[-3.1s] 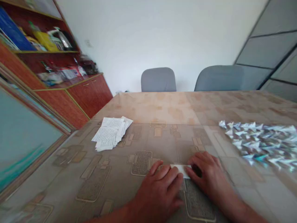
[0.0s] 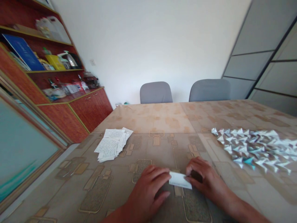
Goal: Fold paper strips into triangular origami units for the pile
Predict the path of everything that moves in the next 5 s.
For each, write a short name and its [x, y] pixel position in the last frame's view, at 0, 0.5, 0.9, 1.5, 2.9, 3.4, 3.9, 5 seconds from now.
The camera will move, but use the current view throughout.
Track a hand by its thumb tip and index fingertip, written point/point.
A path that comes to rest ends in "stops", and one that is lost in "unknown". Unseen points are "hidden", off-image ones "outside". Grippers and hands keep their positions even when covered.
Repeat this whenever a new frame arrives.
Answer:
small white folded paper: [180, 180] [179, 172] [178, 175] [182, 173] [191, 161] [182, 175] [183, 185] [182, 182]
left hand: [169, 192]/[174, 177] [175, 181]/[177, 186] [164, 182]/[167, 189] [175, 180]/[172, 190] [165, 170]/[167, 178] [178, 179]/[176, 173] [179, 181]/[178, 183] [176, 187]/[174, 190]
right hand: [186, 175]/[189, 180] [190, 170]/[191, 173] [188, 172]/[185, 169] [182, 178]/[185, 180] [194, 165]/[202, 173] [189, 178]/[187, 177] [192, 185]/[178, 183] [185, 181]/[191, 187]

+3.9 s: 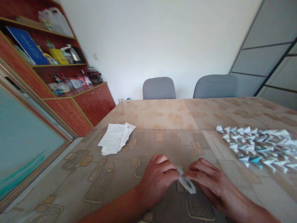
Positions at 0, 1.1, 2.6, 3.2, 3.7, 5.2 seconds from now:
small white folded paper: [186, 181] [185, 178] [181, 178] stops
left hand: [182, 177]/[180, 179] [178, 182]/[176, 185] [182, 196]/[184, 187] [182, 194]/[182, 192] [182, 194]/[183, 191] [176, 205]/[176, 193]
right hand: [195, 182]/[181, 179] [188, 177]/[194, 183] [185, 173]/[191, 181] [186, 176]/[190, 179] [189, 178]/[185, 158] [191, 176]/[185, 165]

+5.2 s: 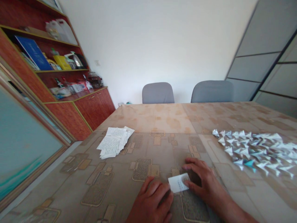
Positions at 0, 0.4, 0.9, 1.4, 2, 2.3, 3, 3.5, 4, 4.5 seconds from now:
left hand: [172, 209]/[172, 197] [175, 207]/[174, 198] [181, 210]/[181, 191] [181, 206]/[183, 192] [181, 207]/[183, 192] [180, 207]/[184, 192] [180, 209]/[184, 193] [179, 210]/[182, 196] [171, 215]/[178, 199] [168, 212]/[175, 198]
right hand: [188, 180]/[182, 169] [187, 181]/[186, 180] [186, 178]/[188, 182] [187, 177]/[190, 181] [191, 185]/[186, 171] [195, 185]/[186, 166] [190, 196]/[189, 204] [195, 197]/[196, 207] [197, 197]/[189, 204] [192, 186]/[187, 180]

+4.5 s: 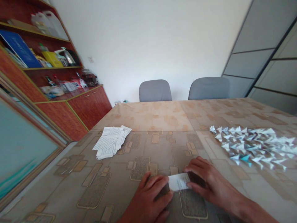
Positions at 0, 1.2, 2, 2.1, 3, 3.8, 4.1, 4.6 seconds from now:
small white folded paper: [179, 182] [181, 171] [182, 179] [182, 181] [181, 178] [184, 180] stops
left hand: [167, 209]/[173, 195] [172, 173]/[173, 180] [174, 180]/[179, 186] [174, 183]/[180, 187] [174, 184]/[178, 187] [175, 185]/[179, 171] [183, 193]/[184, 187] [184, 198]/[185, 188]
right hand: [190, 183]/[185, 177] [191, 172]/[191, 175] [186, 181]/[187, 187] [185, 182]/[186, 190] [185, 181]/[184, 174] [186, 173]/[188, 178] [188, 174]/[189, 177] [186, 171]/[187, 173]

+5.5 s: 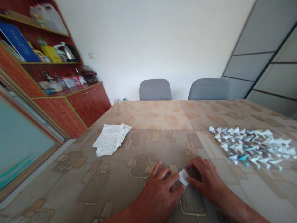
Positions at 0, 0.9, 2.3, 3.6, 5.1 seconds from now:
left hand: [182, 197]/[186, 188] [181, 194]/[182, 189] [180, 193]/[183, 189] [179, 191]/[178, 188] [177, 202]/[173, 198]
right hand: [191, 177]/[188, 172] [183, 177]/[184, 173] [192, 179]/[186, 169] [186, 178]/[183, 172] [181, 189]/[180, 193]

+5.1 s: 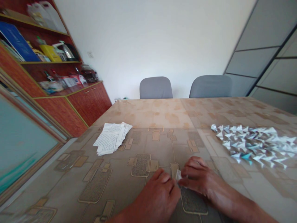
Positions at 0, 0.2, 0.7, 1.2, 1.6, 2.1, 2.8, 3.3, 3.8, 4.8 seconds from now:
small white folded paper: [179, 177] [181, 178] [181, 178] [181, 173] [180, 168] [182, 169] [181, 170] [182, 174] [182, 174] [184, 177]
left hand: [178, 201]/[174, 196] [178, 197]/[175, 196] [180, 191]/[174, 195] [178, 177]/[179, 178] [181, 172]/[175, 174] [177, 167]/[174, 167] [177, 166]/[176, 168] [177, 168]/[174, 170] [178, 169]/[175, 170] [180, 173]/[178, 172]
right hand: [182, 188]/[182, 192] [186, 187]/[191, 200] [186, 179]/[186, 176] [187, 174]/[189, 180] [188, 171]/[190, 177] [190, 173]/[190, 179] [192, 171]/[187, 172] [192, 178]/[189, 181] [192, 176]/[187, 179] [189, 172]/[187, 176]

